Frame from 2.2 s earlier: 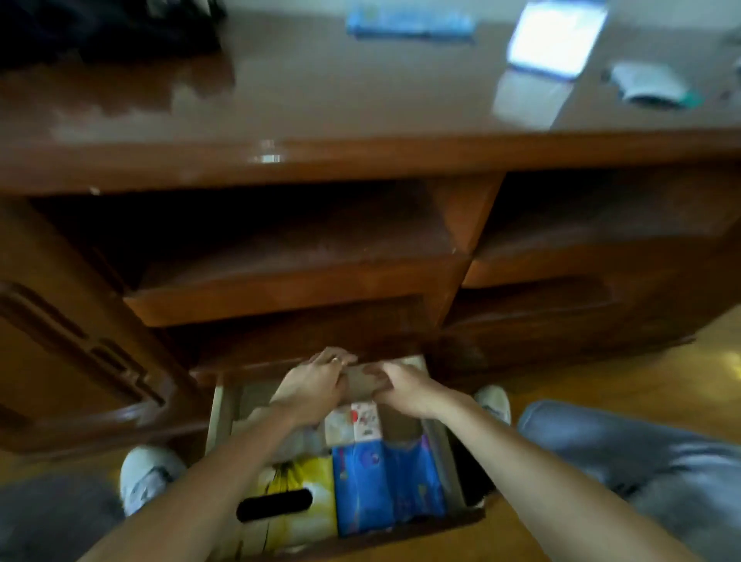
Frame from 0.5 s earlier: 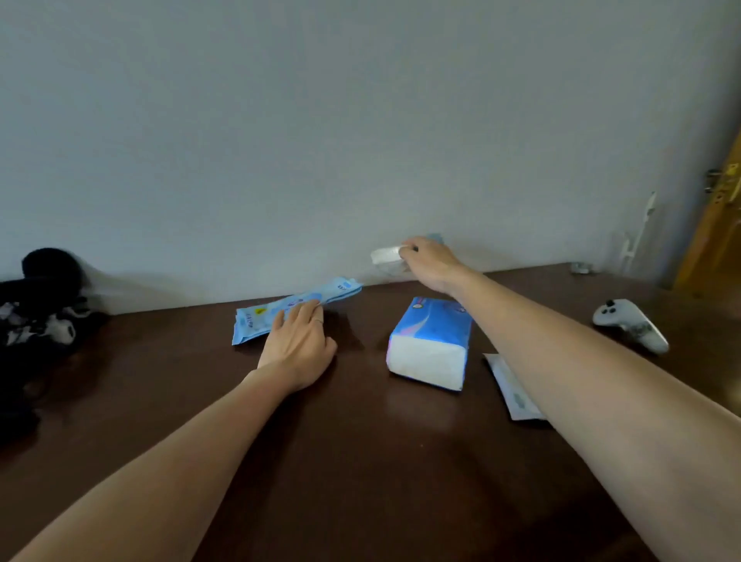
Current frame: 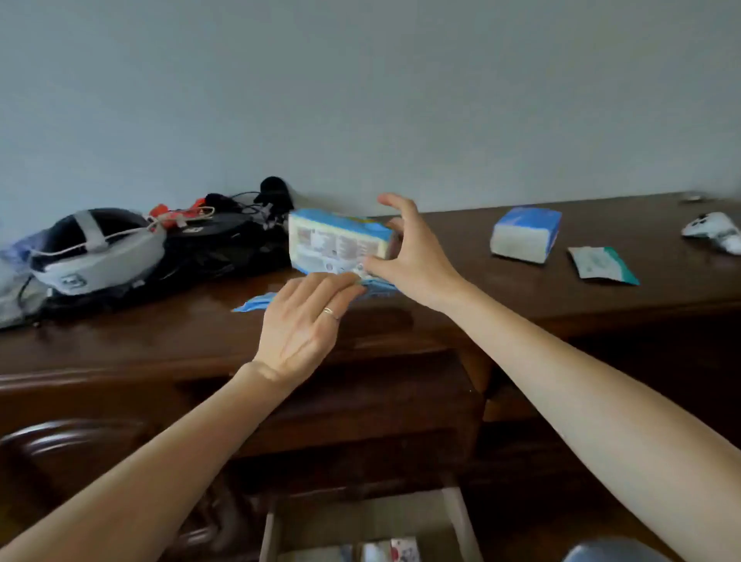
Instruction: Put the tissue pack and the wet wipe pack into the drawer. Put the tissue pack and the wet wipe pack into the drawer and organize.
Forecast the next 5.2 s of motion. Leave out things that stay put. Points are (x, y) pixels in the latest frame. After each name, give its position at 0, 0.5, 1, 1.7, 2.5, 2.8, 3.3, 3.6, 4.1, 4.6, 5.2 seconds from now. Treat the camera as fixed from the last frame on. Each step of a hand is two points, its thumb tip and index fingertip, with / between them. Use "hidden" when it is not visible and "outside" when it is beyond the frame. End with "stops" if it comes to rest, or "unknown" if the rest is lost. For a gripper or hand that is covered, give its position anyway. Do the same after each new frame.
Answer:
flat light blue wet wipe pack: (307, 297) outside outside outside outside (383, 540) (339, 528) (324, 531) (325, 532) (326, 535) (340, 524)
pale yellow and blue tissue pack: (340, 247) (347, 559) outside outside outside stops
left hand: (335, 291)/(353, 279) outside outside outside outside outside outside outside outside outside (311, 482)/(326, 460)
right hand: (368, 267)/(374, 212) outside/(372, 529) outside outside outside (409, 561)/(413, 551) (362, 530)/(379, 527) (350, 538)/(372, 523) outside/(320, 552) (297, 559)/(310, 534) (426, 425)/(415, 427)

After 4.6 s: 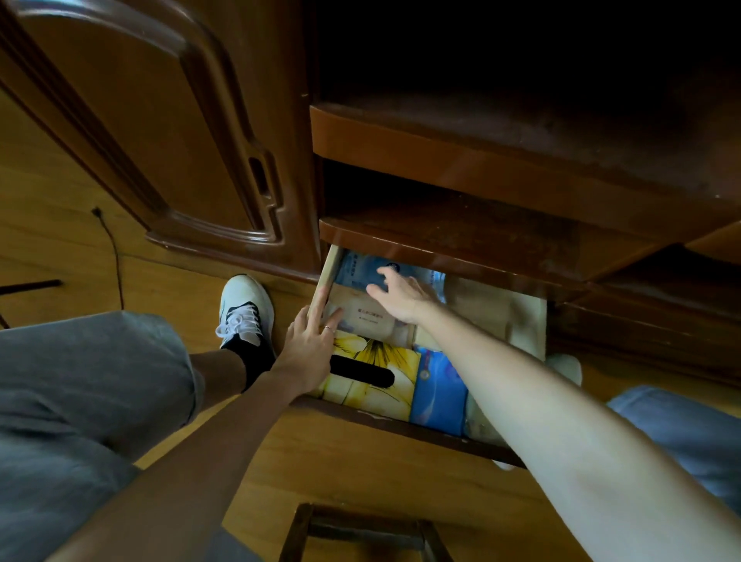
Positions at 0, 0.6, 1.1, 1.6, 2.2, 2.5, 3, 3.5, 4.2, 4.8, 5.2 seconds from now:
blue tissue pack with pink flower: hidden outside outside outside outside (610, 137) (330, 267) (289, 280) (399, 323) (418, 375) (514, 319)
small white and teal wipe pack: hidden outside outside outside outside outside (459, 347) (363, 314) stops
left hand: (316, 353)/(337, 308) (501, 201)/(535, 178) outside outside outside (729, 306)/outside (333, 293)/(289, 269) (297, 300)/(249, 278) (375, 320)/(400, 348) (428, 360)/(406, 373) (440, 343)/(437, 345)
right hand: (367, 284)/(380, 268) outside outside outside outside outside (466, 348)/(467, 340) (385, 321)/(399, 307) (451, 347)/(439, 321) (441, 437)/(469, 348) (533, 351)/(566, 336)

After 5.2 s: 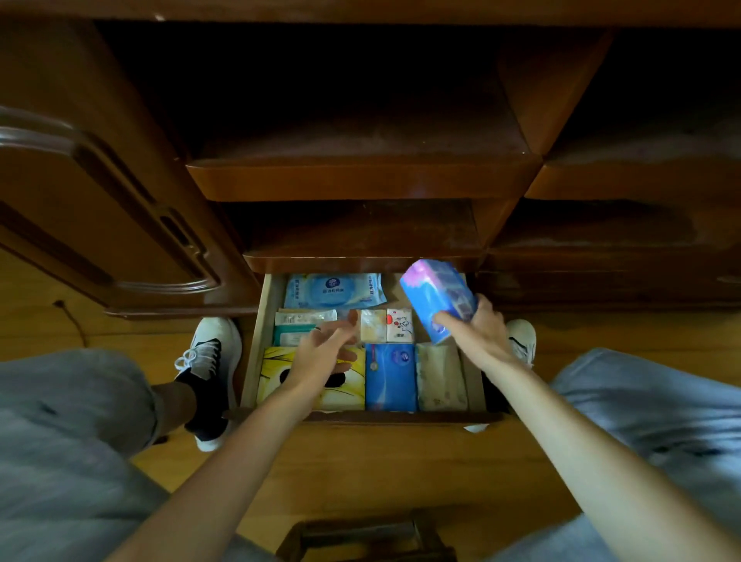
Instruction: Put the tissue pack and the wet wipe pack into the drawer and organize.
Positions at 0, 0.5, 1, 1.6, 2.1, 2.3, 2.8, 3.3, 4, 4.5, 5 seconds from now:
blue tissue pack with pink flower: (438, 298) (418, 300) (420, 289) (411, 289) (417, 292) (418, 291) (417, 294) (421, 298) (370, 357) (433, 301) (425, 297)
left hand: (352, 328)/(352, 331) (337, 355)/(339, 355) (331, 360)/(335, 356) (330, 365)/(334, 362) (333, 364)/(337, 362) (334, 367)/(336, 366) (333, 365)/(336, 362) (336, 358)/(339, 356) (363, 331)/(354, 336) (351, 331)/(343, 310) (353, 333)/(364, 297)
right hand: (432, 314)/(471, 297) (409, 304)/(451, 302) (412, 293)/(453, 276) (415, 309)/(419, 270) (426, 314)/(418, 276) (424, 322)/(426, 273) (420, 317)/(438, 278) (406, 323)/(454, 295) (359, 385)/(396, 321) (412, 322)/(450, 289) (404, 317)/(436, 285)

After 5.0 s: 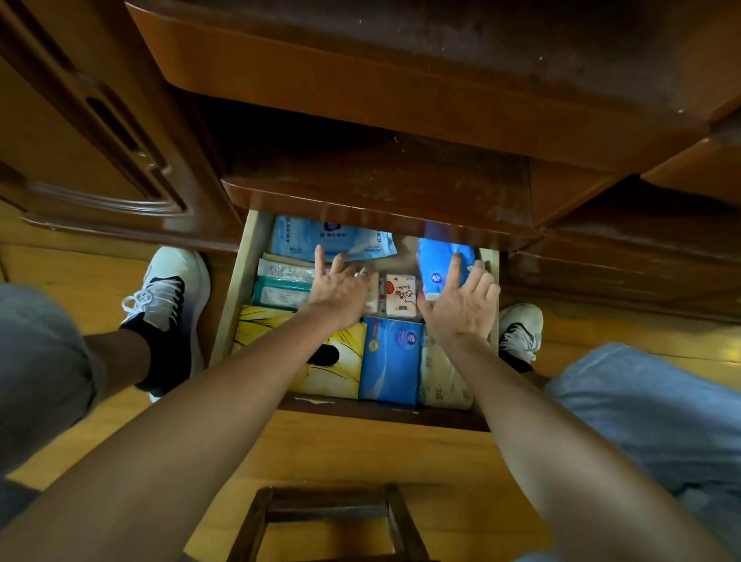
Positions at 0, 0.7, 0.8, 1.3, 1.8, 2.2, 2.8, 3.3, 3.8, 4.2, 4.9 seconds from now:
blue tissue pack with pink flower: (446, 270) (446, 288) (446, 284) stops
small cream and yellow packet: (369, 292) (373, 296) (374, 295) (382, 297) (390, 295) (388, 295) (381, 298) (385, 300) (377, 298) stops
left hand: (353, 301)/(373, 258) (379, 296)/(382, 264) (381, 292)/(381, 259) (376, 297)/(365, 287) (389, 287)/(387, 272) (390, 295)/(393, 265) (387, 285)/(383, 273) (381, 293)/(394, 274) (309, 273)/(307, 260) (322, 259)/(316, 246) (320, 256)/(317, 246)
right hand: (418, 292)/(462, 259) (423, 319)/(430, 275) (426, 308)/(431, 267) (402, 299)/(410, 286) (413, 292)/(415, 285) (403, 298)/(411, 287) (409, 294)/(405, 270) (402, 296)/(408, 283) (356, 248)/(364, 235) (356, 250)/(359, 265) (380, 255)/(377, 250)

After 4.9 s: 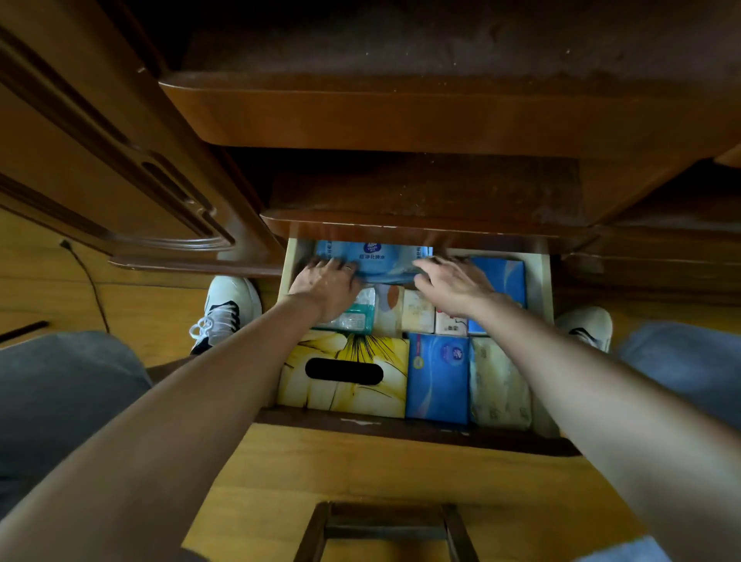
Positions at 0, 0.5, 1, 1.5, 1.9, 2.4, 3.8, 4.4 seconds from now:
wooden drawer: (415, 342) (415, 342) (415, 342) (415, 342) (413, 359) (413, 350) (420, 293) (422, 246)
left hand: (358, 276)/(356, 265) (373, 297)/(370, 268) (393, 289)/(391, 286) (373, 327)/(361, 299) (323, 469)/(329, 417) (314, 420)/(336, 394) (300, 330)/(313, 322) (295, 248)/(315, 253)
right hand: (418, 270)/(416, 264) (423, 309)/(426, 299) (420, 310)/(423, 292) (445, 324)/(448, 287) (482, 482)/(490, 435) (504, 440)/(494, 420) (549, 344)/(510, 334) (545, 267)/(514, 270)

